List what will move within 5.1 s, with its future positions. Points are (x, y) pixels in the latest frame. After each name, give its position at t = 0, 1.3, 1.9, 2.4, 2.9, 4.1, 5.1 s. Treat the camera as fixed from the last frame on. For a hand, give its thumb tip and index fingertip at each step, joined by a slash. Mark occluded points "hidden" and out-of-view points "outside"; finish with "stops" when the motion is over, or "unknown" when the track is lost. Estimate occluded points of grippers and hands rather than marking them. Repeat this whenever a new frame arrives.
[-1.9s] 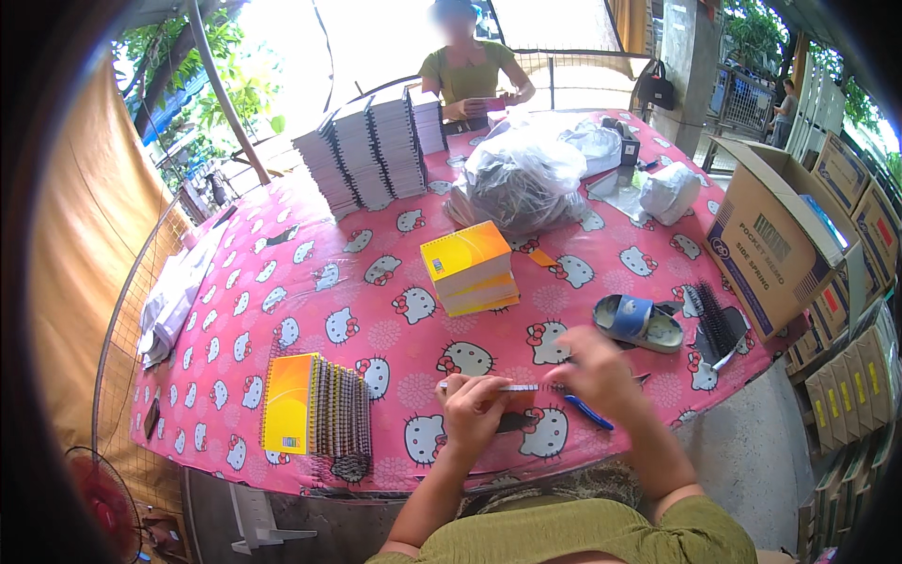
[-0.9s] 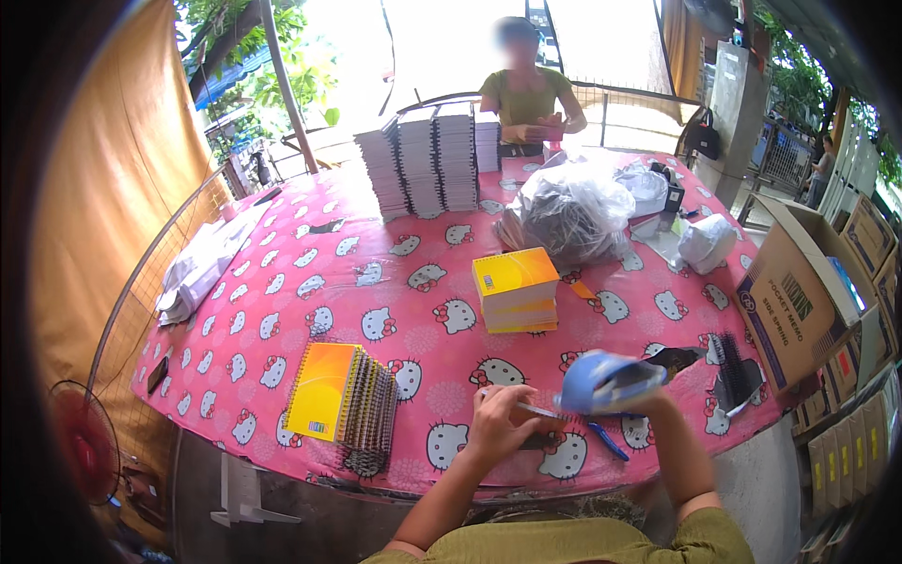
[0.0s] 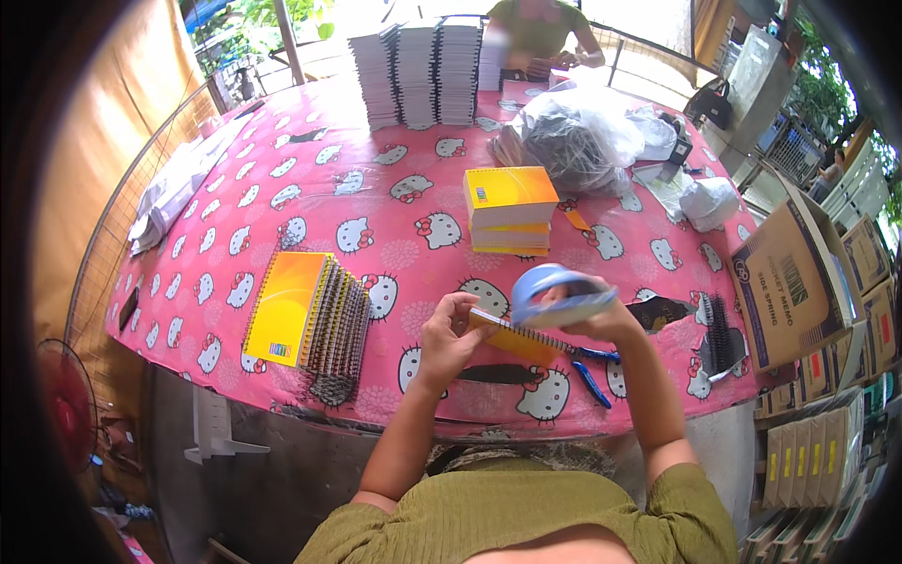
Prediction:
blue slide sandal: (561, 296) (626, 313) stops
blue-handled cutting pliers: (588, 368) (527, 380) (590, 370) stops
stack of unbound yellow notebooks: (510, 211) (510, 211) (510, 211) (510, 211) (510, 211) (505, 312) (532, 344)
yellow pocket notebook: (519, 338) (485, 326) (486, 335) (290, 310) stops
black spiral binding coil: (540, 338) (512, 321) (413, 319) (323, 316) (310, 310) stops
left hand: (493, 324)/(477, 299) (490, 358)/(493, 350) (500, 366)/(497, 352) (228, 353)/(248, 309) (306, 440)/(285, 378) (482, 306)/(472, 299) (545, 288)/(547, 275)
right hand: (553, 317)/(539, 286) (528, 394)/(532, 363) (512, 362)/(498, 329) (323, 260)/(320, 243) (602, 171)/(585, 186) (572, 285)/(583, 276) (683, 296)/(700, 289)

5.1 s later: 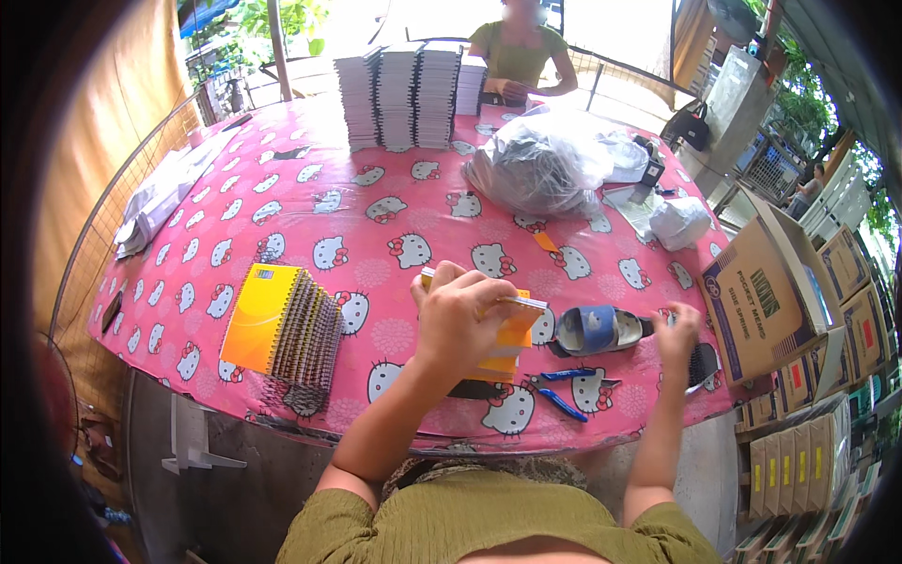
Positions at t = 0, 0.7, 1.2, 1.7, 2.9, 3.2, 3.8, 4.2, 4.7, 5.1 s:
blue slide sandal: (598, 330) (598, 330) (598, 330) (598, 330) (596, 267) (563, 268) (499, 252) (619, 305) (608, 312) (588, 325)
yellow pocket notebook: (500, 310) (497, 310) (495, 311) (494, 310) (499, 313) (506, 316) (491, 317) (498, 325) (478, 316) (500, 324)
black spiral binding coil: (671, 321) (582, 315) (557, 309) (544, 309) (540, 310) (552, 313) (524, 300) (526, 307) (484, 292) (513, 303)
left hand: (505, 307)/(507, 294) (519, 310)/(509, 293) (517, 314)/(508, 296) (514, 317)/(505, 296) (510, 321)/(493, 291) (515, 323)/(499, 296) (453, 301)/(442, 271) (471, 305)/(464, 278) (451, 306)/(444, 277) (465, 302)/(453, 287)
right hand: (650, 316)/(667, 308) (568, 323)/(572, 300) (565, 321)/(559, 304) (532, 309)/(545, 289) (605, 295)/(614, 269) (567, 288)/(566, 263) (539, 267)/(529, 242) (627, 330)/(641, 312) (491, 322)/(482, 281) (574, 378)/(607, 317)

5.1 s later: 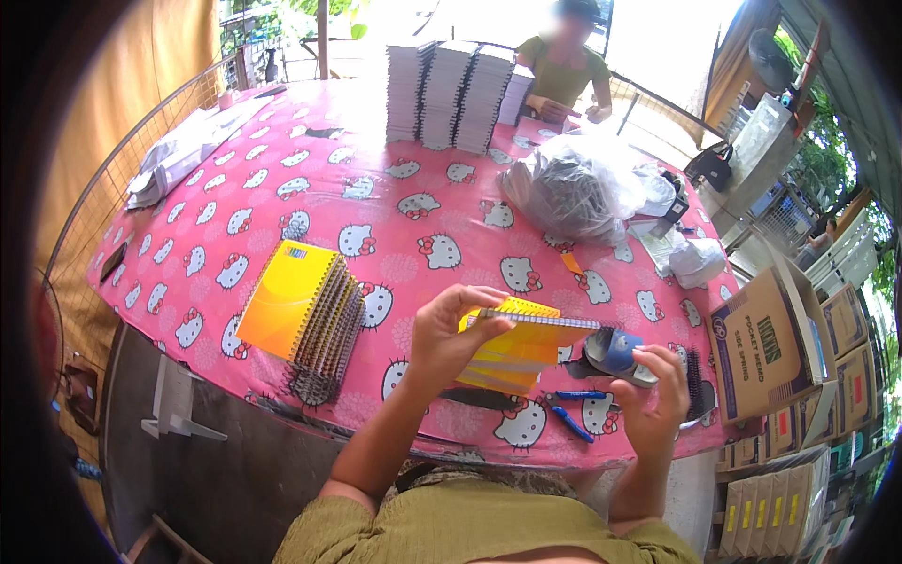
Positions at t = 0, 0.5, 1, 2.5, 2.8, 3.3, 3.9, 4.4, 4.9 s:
blue-handled cutting pliers: (568, 409) (585, 397) (530, 412) (566, 418) stops
yellow pocket notebook: (533, 338) (501, 324) (510, 332) (280, 288) stops
yellow pocket notebook: hidden hidden hidden (533, 329) (515, 323) (528, 324) (527, 319) (523, 322) (520, 324)
black spiral binding coil: (547, 320) (537, 328) (542, 333) (308, 297) stops
black spiral binding coil: hidden hidden hidden (623, 347) (592, 328) (589, 331) (585, 323) (555, 312) (549, 318)
left hand: (505, 313)/(497, 297) (518, 370)/(516, 365) (516, 370)/(509, 372) (516, 288)/(521, 252) (537, 300)/(535, 297) (544, 316)/(546, 307) (544, 317)/(546, 300) (543, 318)/(537, 303) (536, 321)/(532, 305)
right hand: (597, 400)/(635, 345) (573, 418)/(588, 386) (558, 411)/(528, 414) (621, 344)/(624, 334) (587, 338)/(595, 325) (576, 334)/(583, 318) (576, 319)/(581, 311) (564, 314)/(575, 310) (571, 314)/(574, 306)

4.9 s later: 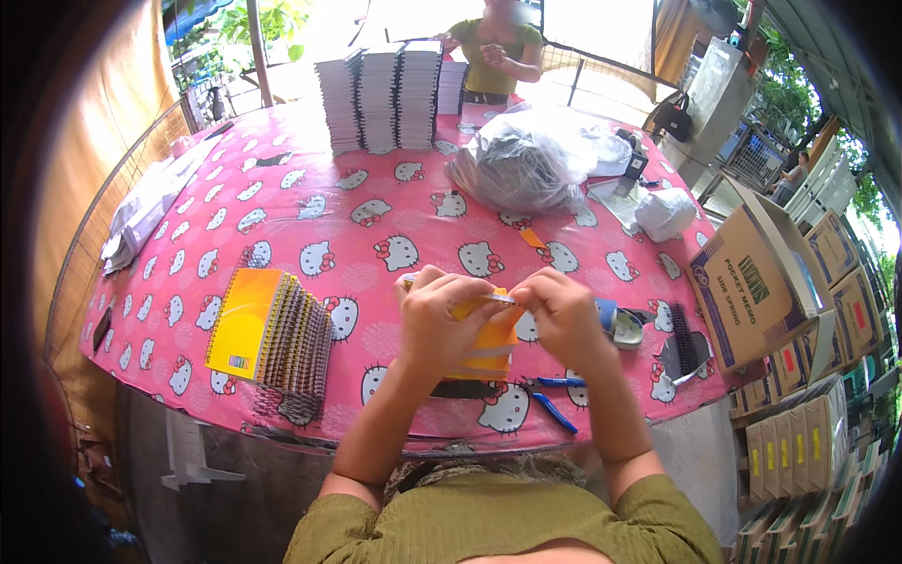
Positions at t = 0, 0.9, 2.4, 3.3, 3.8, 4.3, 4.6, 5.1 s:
blue slide sandal: (617, 324) (541, 263) (587, 312) (598, 325) stops
blue-handled cutting pliers: (550, 396) (550, 396) (550, 396) (521, 379) (539, 382) (565, 399) stops
yellow pocket notebook: (479, 310) (488, 313) (488, 309) (481, 312) (368, 323) (239, 323) (254, 330) (245, 318)
black spiral binding coil: (507, 299) (528, 298) (500, 289) (506, 312) (390, 309) (257, 316) (277, 321) (271, 320)
left hand: (495, 305)/(487, 289) (500, 302)/(487, 283) (453, 282)/(446, 268) (491, 347)/(474, 339) (357, 349)/(332, 335) (271, 255)/(276, 255) (293, 255)/(297, 252) (453, 313)/(444, 277)
right hand: (530, 291)/(532, 282) (571, 276)/(570, 242) (609, 331)/(624, 305) (517, 399)/(532, 361) (534, 404)/(542, 374) (650, 317)/(661, 309) (671, 321)/(690, 314) (678, 308)/(679, 303)

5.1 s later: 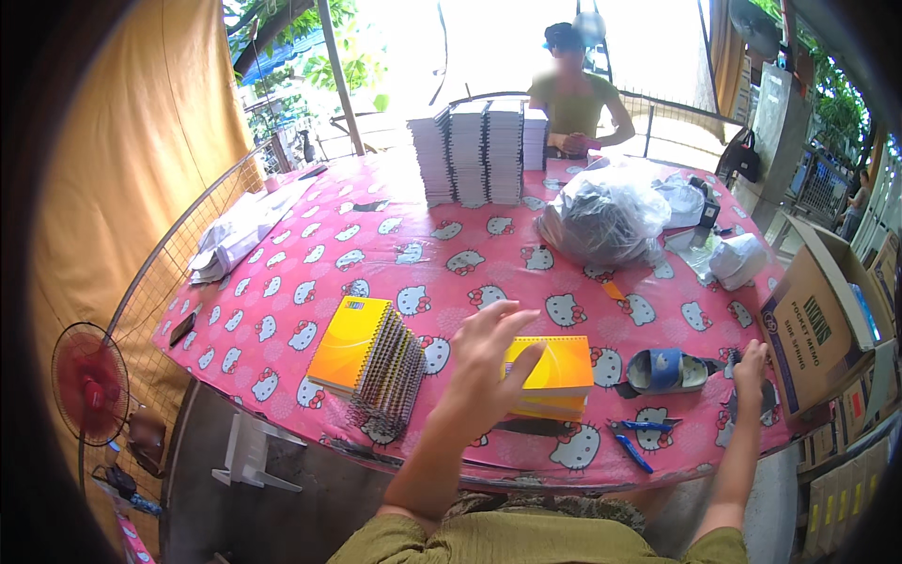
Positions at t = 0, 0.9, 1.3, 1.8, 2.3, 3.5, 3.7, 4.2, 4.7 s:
blue slide sandal: (665, 372) (665, 372) (665, 372) (665, 372) (665, 372) (669, 351) (629, 334) (675, 295) (636, 312)
black spiral binding coil: (736, 361) (633, 355) (607, 351) (599, 346) (605, 348) (633, 364) (619, 366) (609, 355) (598, 352)
left hand: (535, 353)/(529, 323) (563, 323)/(562, 318) (570, 352)/(578, 343) (572, 345)/(568, 332) (567, 350)/(563, 331) (559, 357)/(549, 337) (561, 359)/(554, 340) (563, 354)/(550, 331) (553, 351)/(545, 325)
right hand: (744, 355)/(745, 350) (624, 352)/(630, 348) (599, 346)/(603, 342) (600, 329)/(598, 330) (593, 351)/(598, 335) (690, 364)/(693, 350) (660, 352)/(664, 332) (652, 325)/(650, 292) (622, 333)/(615, 297)

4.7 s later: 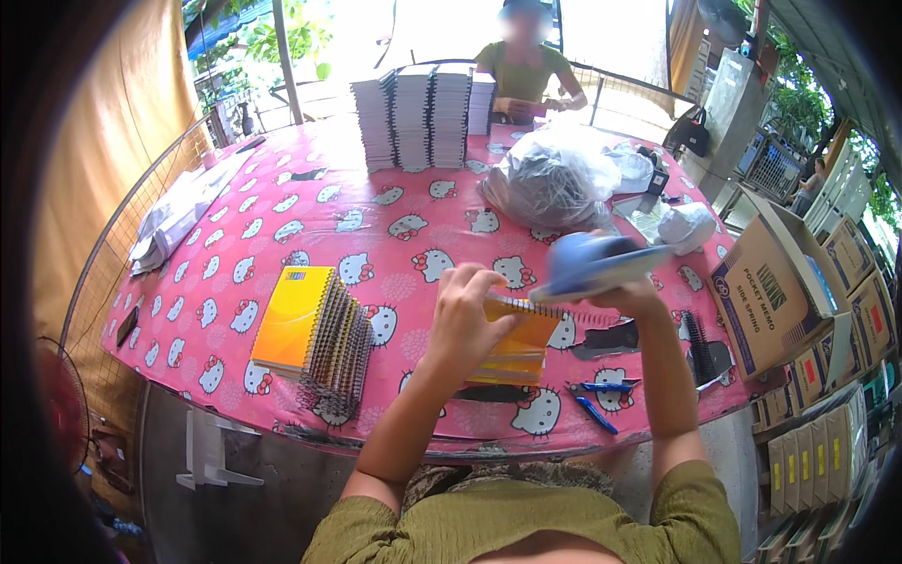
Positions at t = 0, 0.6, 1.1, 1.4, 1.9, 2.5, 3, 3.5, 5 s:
blue slide sandal: (599, 268) (546, 250) (626, 323) (638, 322) stops
blue-handled cutting pliers: (591, 399) (591, 399) (591, 399) (592, 394) (539, 406) (520, 409) (584, 399) stops
yellow pocket notebook: (519, 324) (508, 322) (473, 282) (500, 328) (501, 334) (504, 331) (292, 311) stops
yellow pocket notebook: hidden hidden (473, 316) (473, 316) (473, 316) (473, 316) (473, 316) (473, 316) (512, 321)
black spiral binding coil: (557, 312) (522, 305) (493, 270) (527, 334) (530, 332) (529, 331) (318, 317) stops
left hand: (512, 311)/(502, 284) (463, 303)/(454, 277) (483, 300)/(469, 289) (522, 367)/(513, 356) (513, 374)/(507, 372) (493, 375)/(478, 382) (238, 329)/(236, 331) (422, 319)/(418, 284) (523, 318)/(523, 301)
right hand: (583, 291)/(574, 254) (542, 279)/(534, 244) (623, 362)/(644, 339) (579, 411)/(594, 381) (542, 425)/(538, 403) (540, 413)/(522, 407) (632, 357)/(645, 341) (695, 330)/(703, 327) (561, 320)/(551, 299)

